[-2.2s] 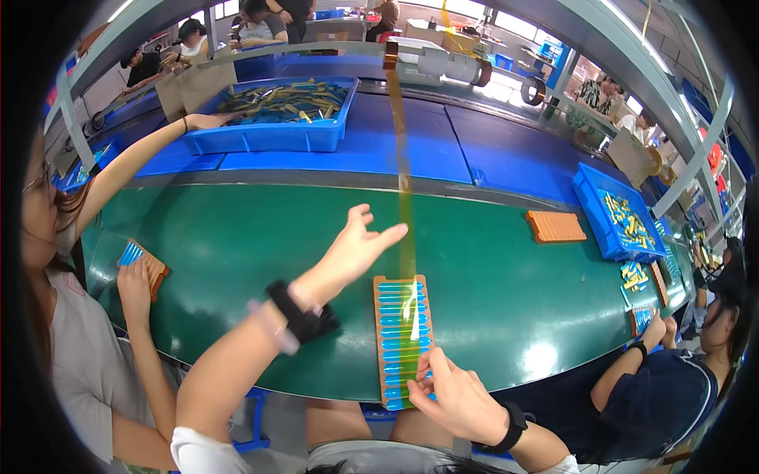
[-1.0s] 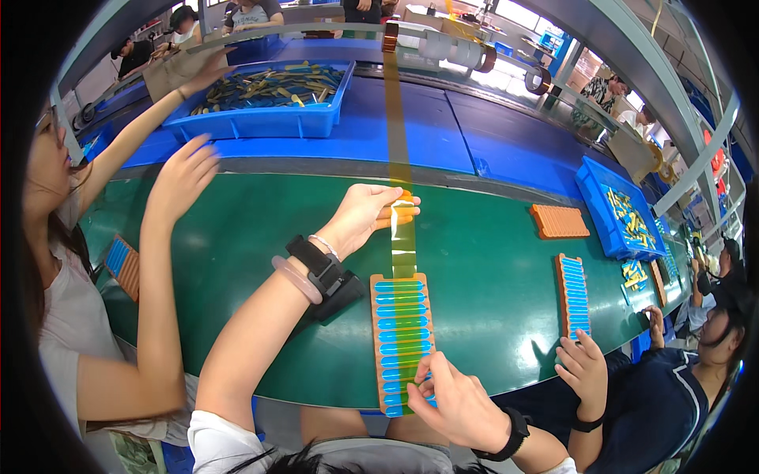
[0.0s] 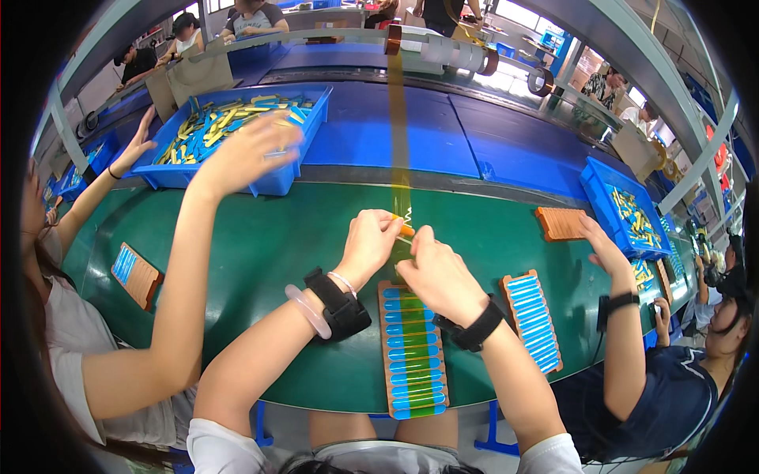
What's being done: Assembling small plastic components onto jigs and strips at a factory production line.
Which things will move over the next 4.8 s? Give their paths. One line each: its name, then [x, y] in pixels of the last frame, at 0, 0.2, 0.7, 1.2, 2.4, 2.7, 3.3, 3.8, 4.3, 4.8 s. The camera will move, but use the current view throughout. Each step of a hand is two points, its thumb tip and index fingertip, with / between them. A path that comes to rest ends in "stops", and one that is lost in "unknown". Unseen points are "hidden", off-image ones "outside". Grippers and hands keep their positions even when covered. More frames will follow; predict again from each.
amber tape strip with blue plastic pieces: [410, 320] [412, 317] [465, 323] [432, 327] [341, 321] [392, 335] [415, 417] [447, 417] [435, 420] [418, 404]
orange grooved jig: [413, 348] [413, 348] [414, 358] [275, 265] [252, 221] stops
orange grooved jig: [533, 322] [533, 322] [533, 322] [533, 322] [393, 314] [400, 311] [400, 311] [393, 309] [393, 314] [409, 350]
left hand: [398, 221]/[398, 226] [400, 206]/[410, 220] [410, 323]/[432, 306] [273, 291]/[292, 244] [313, 264]/[331, 270] [373, 288]/[375, 291] [401, 432]/[400, 408] [406, 394]/[408, 367] [386, 380]/[367, 346] [392, 425]/[380, 385]
right hand: [409, 261]/[422, 250] [441, 279]/[461, 264] [510, 276]/[485, 267] [525, 352]/[561, 303] [390, 389]/[446, 340] [415, 324]/[415, 304] [424, 429]/[420, 425] [455, 425]/[456, 423] [441, 426]/[439, 419] [438, 419]/[446, 411]

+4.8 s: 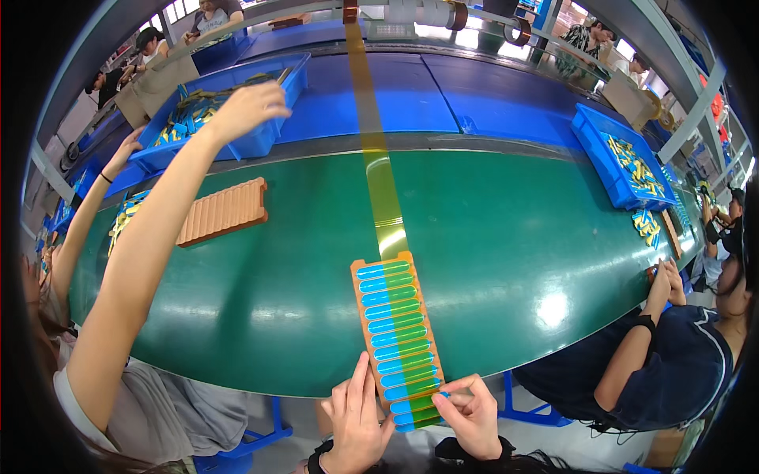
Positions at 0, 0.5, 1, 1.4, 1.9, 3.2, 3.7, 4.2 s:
amber tape strip with blue plastic pieces: [417, 385] [413, 360] [412, 336] [409, 323] [411, 318] [410, 286] [409, 309] [408, 296]
left hand: [392, 409]/[372, 368] [393, 402]/[372, 359] [390, 412]/[394, 411] [386, 410]/[396, 405] [386, 405]/[396, 400] [391, 179]/[396, 187] [387, 190]/[391, 199] [387, 202]/[350, 203]
right hand: [439, 401]/[447, 391] [438, 391]/[453, 383] [437, 393]/[452, 385] [432, 374]/[459, 358] [434, 371]/[449, 354] [399, 315]/[415, 294] [388, 241]/[403, 231] [458, 252]/[471, 237]

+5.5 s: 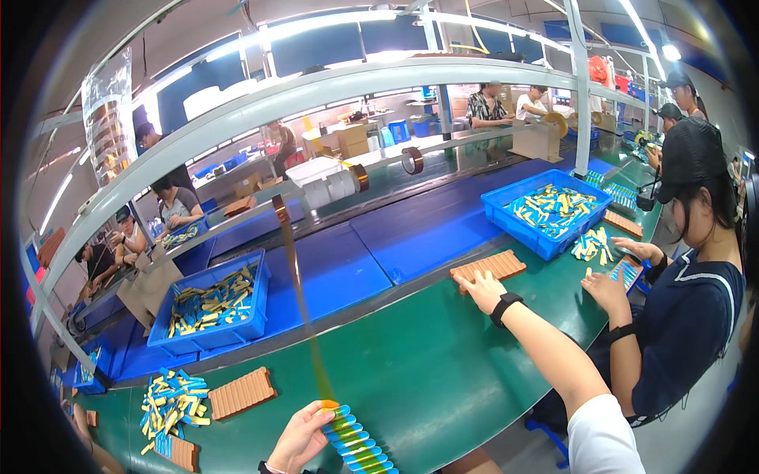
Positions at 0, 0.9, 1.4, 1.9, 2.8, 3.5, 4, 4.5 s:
amber tape strip with blue plastic pieces: [349, 433] [380, 440] [420, 469] outside [416, 471] [563, 348] [574, 288] [479, 349]
left hand: [332, 414]/[338, 405] [357, 428]/[359, 428] outside unknown
right hand: [473, 296]/[455, 281] [368, 423]/[371, 429] [423, 471]/[431, 470] [427, 472]/[434, 471] [425, 467]/[436, 466] [564, 255]/[511, 262] outside [476, 109]/[445, 113]

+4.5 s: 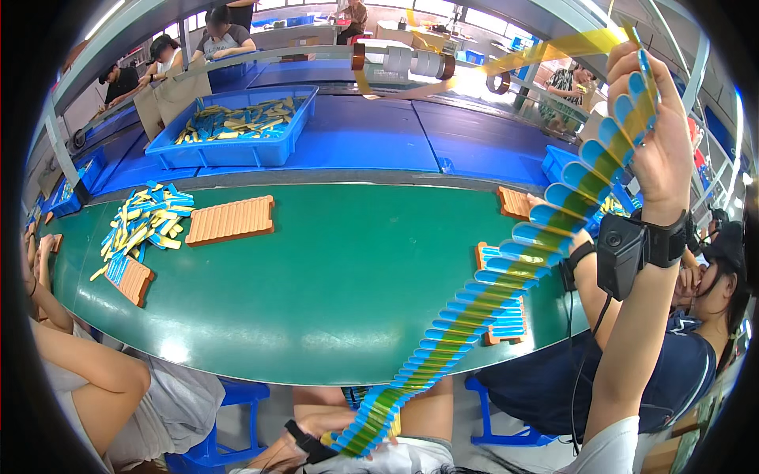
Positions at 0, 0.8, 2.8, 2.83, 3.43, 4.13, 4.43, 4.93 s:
amber tape strip with blue plastic pieces: [522, 267] [567, 260] [380, 374] [374, 374] [334, 376] [409, 386] [399, 372] [390, 341]
orange grooved jig: [502, 296] [502, 296] [502, 296] [502, 296] [436, 321] [367, 318] [381, 314] [386, 308]
left hand: [377, 424]/[397, 429] [389, 386]/[398, 395] [375, 382]/[371, 380] [367, 383]/[362, 381] [333, 382]/[327, 381] [366, 390]/[331, 338] [372, 395]/[341, 326] [367, 393]/[348, 323]
right hand: [648, 61]/[627, 46] [645, 120]/[621, 118] [462, 369]/[484, 345] [477, 364]/[509, 334] [423, 391]/[483, 339] [419, 386]/[419, 379] [417, 385]/[422, 375] [415, 379]/[429, 372]

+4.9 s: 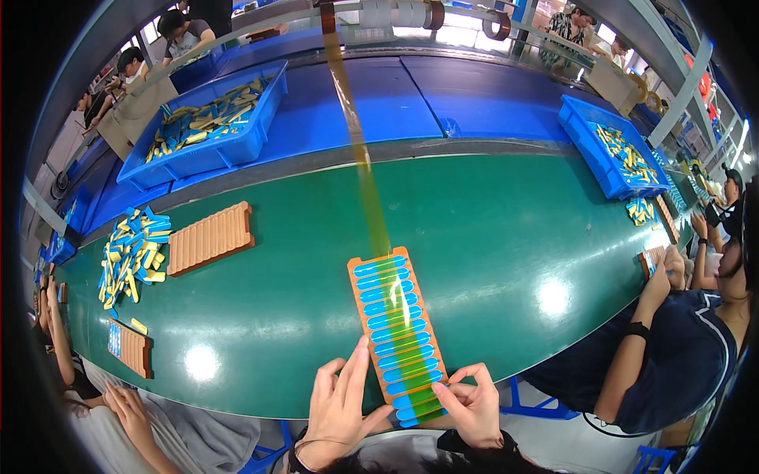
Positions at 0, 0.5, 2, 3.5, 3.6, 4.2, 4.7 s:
amber tape strip with blue plastic pieces: [406, 350] [401, 334] [398, 319] [394, 318] [382, 318] [340, 310] [371, 315]
orange grooved jig: [396, 324] [407, 326] [407, 326] [407, 326] [424, 325] [489, 202] [561, 175]
left hand: [386, 409]/[354, 344] [389, 414]/[385, 420] [377, 386]/[381, 365] [358, 214]/[380, 222] [332, 213]/[359, 215] [310, 247]/[322, 228] [337, 262]/[345, 245]
right hand: [438, 391]/[453, 381] [436, 389]/[454, 383] [408, 375]/[428, 353] [428, 279]/[441, 249] [406, 285]/[421, 251] [439, 225]/[423, 212] [515, 197]/[514, 174]

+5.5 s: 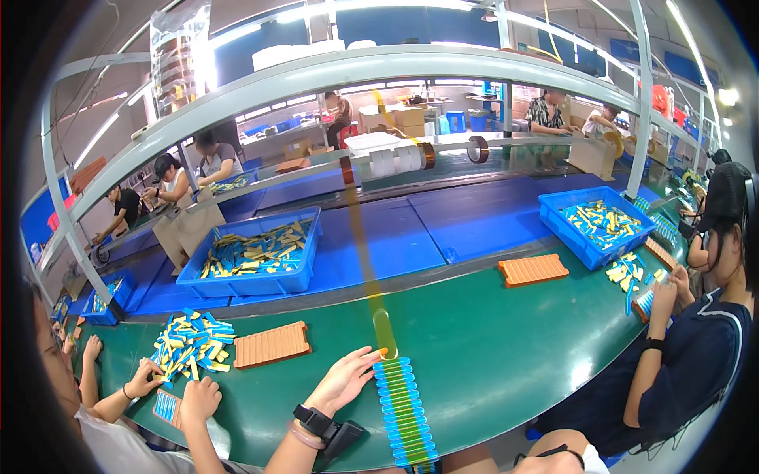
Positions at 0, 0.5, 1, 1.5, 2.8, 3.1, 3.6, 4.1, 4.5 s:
amber tape strip with blue plastic pieces: [402, 405] [413, 402] [414, 402] [406, 403] [402, 402] [401, 399] [419, 456] [409, 451] [410, 449]
orange grooved jig: [646, 302] [646, 302] [646, 302] [646, 302] [646, 302] [646, 302] [646, 302] [646, 302] [508, 362]
left hand: [370, 356]/[374, 347] [379, 356]/[387, 347] [379, 356]/[387, 348] [369, 359]/[380, 353] [382, 358]/[385, 365] [379, 349]/[381, 354] [411, 456]/[406, 456] [401, 455]/[397, 455] [402, 453]/[397, 454]

